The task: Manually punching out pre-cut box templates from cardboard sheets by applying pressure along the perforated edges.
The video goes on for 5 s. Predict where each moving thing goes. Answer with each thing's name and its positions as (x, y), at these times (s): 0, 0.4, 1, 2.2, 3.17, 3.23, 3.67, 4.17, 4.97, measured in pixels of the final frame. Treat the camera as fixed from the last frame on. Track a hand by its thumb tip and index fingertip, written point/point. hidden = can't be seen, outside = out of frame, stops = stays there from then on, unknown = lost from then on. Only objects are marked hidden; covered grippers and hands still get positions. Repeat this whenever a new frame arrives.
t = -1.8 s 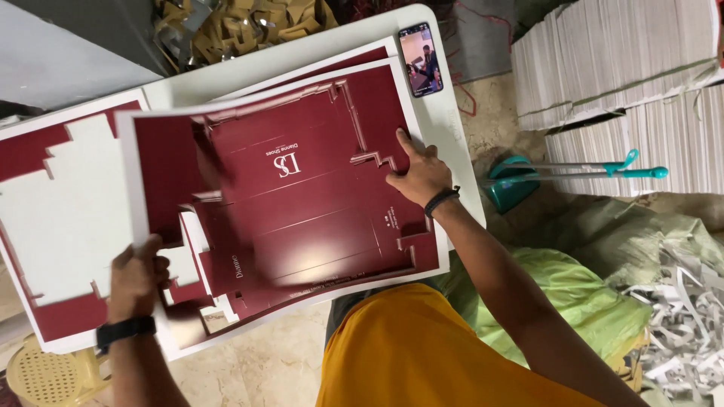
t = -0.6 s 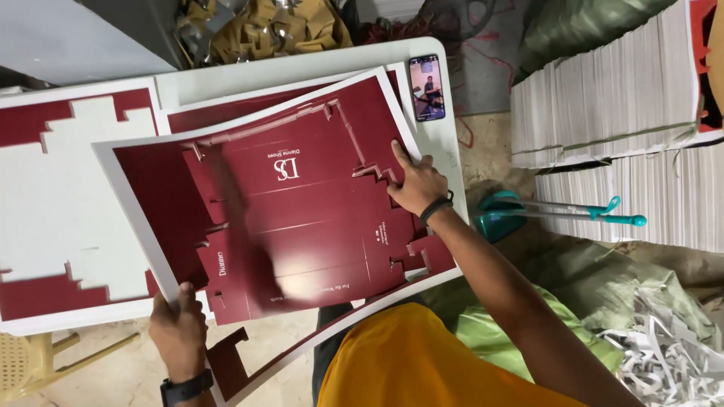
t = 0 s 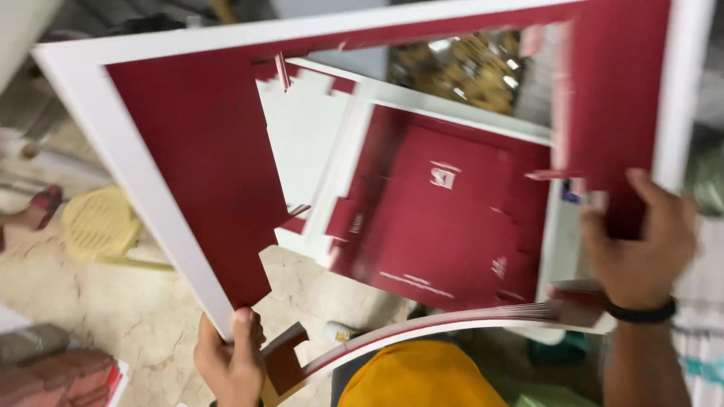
maroon and white cardboard offcut frames: (390, 175) (221, 182) (228, 139) (272, 132) (278, 128) (279, 129) (283, 132) (283, 129) (272, 121)
left hand: (243, 310)/(246, 319) (143, 378)/(155, 384) (187, 241)/(200, 259) (232, 200)/(247, 213) (233, 176)/(220, 170) (233, 173)/(221, 166) (233, 175)/(229, 178) (228, 166)/(226, 167) (218, 169)/(202, 167)

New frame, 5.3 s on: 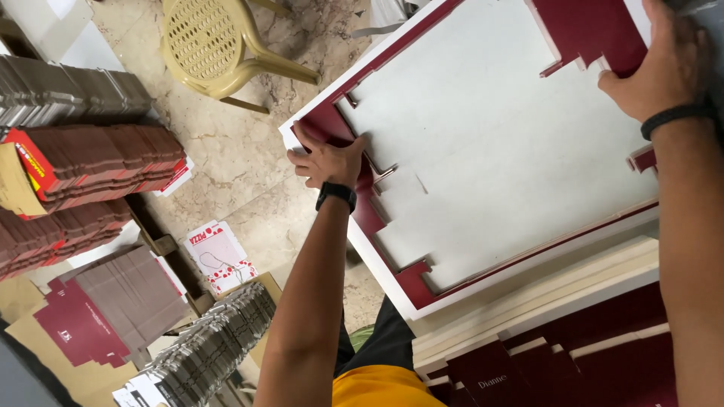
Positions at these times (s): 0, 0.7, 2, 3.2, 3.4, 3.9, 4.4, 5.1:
maroon and white cardboard offcut frames: (492, 124) (493, 128) (494, 130) (465, 170) stops
left hand: (367, 138)/(295, 126) (374, 144)/(306, 123) (343, 95)/(338, 86) (271, 292)/(269, 283) (251, 306)/(252, 298) (261, 333)/(259, 330) (244, 325)/(247, 320) (268, 324)/(271, 318)
right hand: (610, 76)/outside (611, 72)/(655, 5) (607, 68)/outside (387, 261)/(403, 238) (389, 257)/(400, 241) (387, 256)/(402, 244) (385, 260)/(399, 244) (380, 264)/(393, 253)

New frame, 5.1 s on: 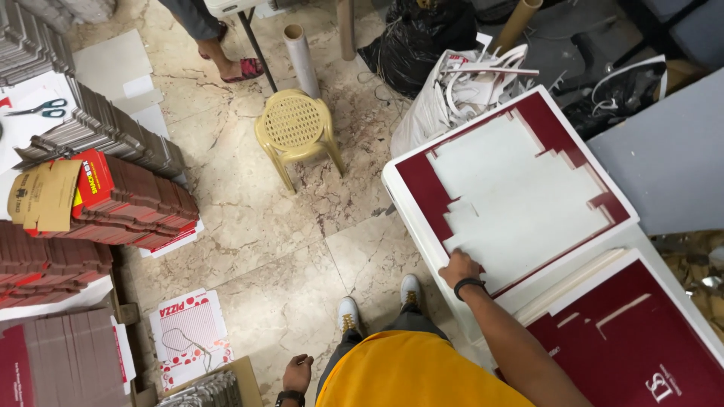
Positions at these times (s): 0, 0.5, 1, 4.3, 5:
maroon die-cut box templates: (617, 367) (617, 367) (617, 367) (617, 367) (621, 398)
left hand: (311, 355)/(307, 356) (331, 357)/(328, 362) (324, 355)/(322, 356) (567, 294)/(556, 287) (546, 326)/(530, 306)
right hand: (446, 270)/(454, 262) (449, 274)/(452, 255) (445, 277)/(455, 256) outside outside

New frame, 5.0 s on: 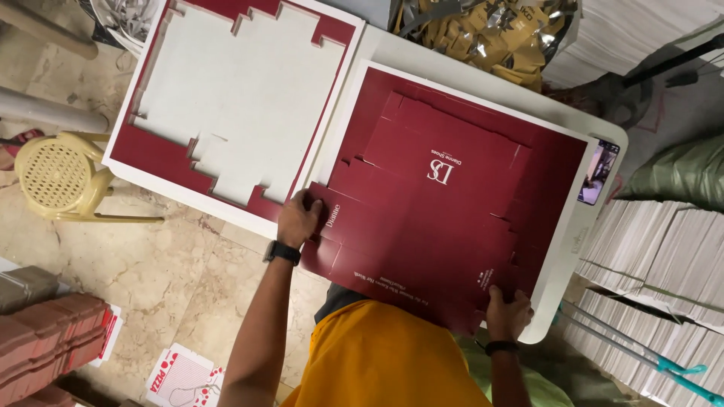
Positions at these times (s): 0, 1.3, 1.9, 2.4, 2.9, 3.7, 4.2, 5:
maroon die-cut box templates: (419, 209) (392, 225) (234, 392) (257, 358) outside outside outside outside
left hand: (319, 200)/(306, 190) (277, 279)/(279, 296) outside outside outside outside outside outside

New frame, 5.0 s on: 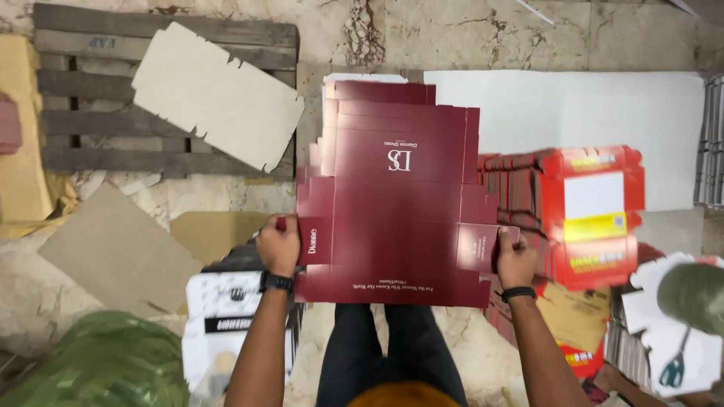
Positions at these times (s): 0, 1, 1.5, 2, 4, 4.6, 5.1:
maroon die-cut box templates: (396, 203) (381, 150) (379, 147) (382, 150) hidden hidden hidden
left hand: (293, 213)/(288, 218) (308, 196)/(307, 158) (310, 181)/(299, 184) (310, 182)/(292, 180) outside outside outside
right hand: (504, 232)/(506, 240) (446, 199)/(438, 166) (444, 174)/(449, 168) (442, 181)/(457, 177) outside outside outside

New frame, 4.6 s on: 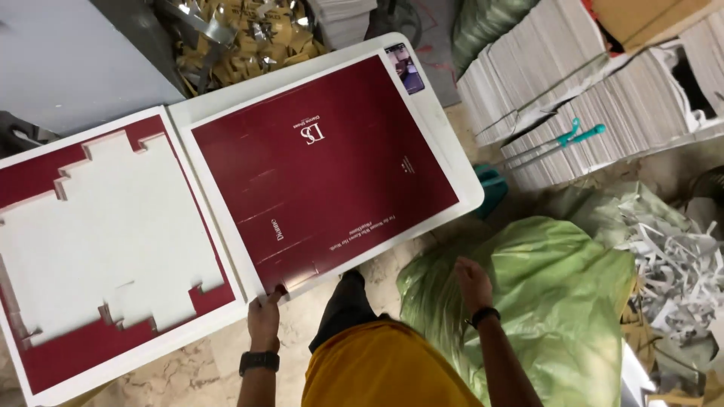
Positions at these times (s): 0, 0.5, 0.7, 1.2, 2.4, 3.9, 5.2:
maroon printed sheets with white border: (326, 172) (325, 171) (326, 167) (325, 167) (323, 172) (330, 170) (343, 177)
left hand: (279, 289)/(278, 295) (267, 298)/(266, 311) (251, 293)/(253, 306) (271, 291)/(261, 301) (265, 294)/(257, 305) (269, 289)/(259, 300) (301, 289)/(303, 305)
right hand: (459, 266)/(460, 259) (446, 181)/(455, 171) (430, 180)/(449, 155) (430, 183)/(449, 161) (439, 180)/(451, 176) (434, 182)/(449, 176) (458, 171)/(475, 170)

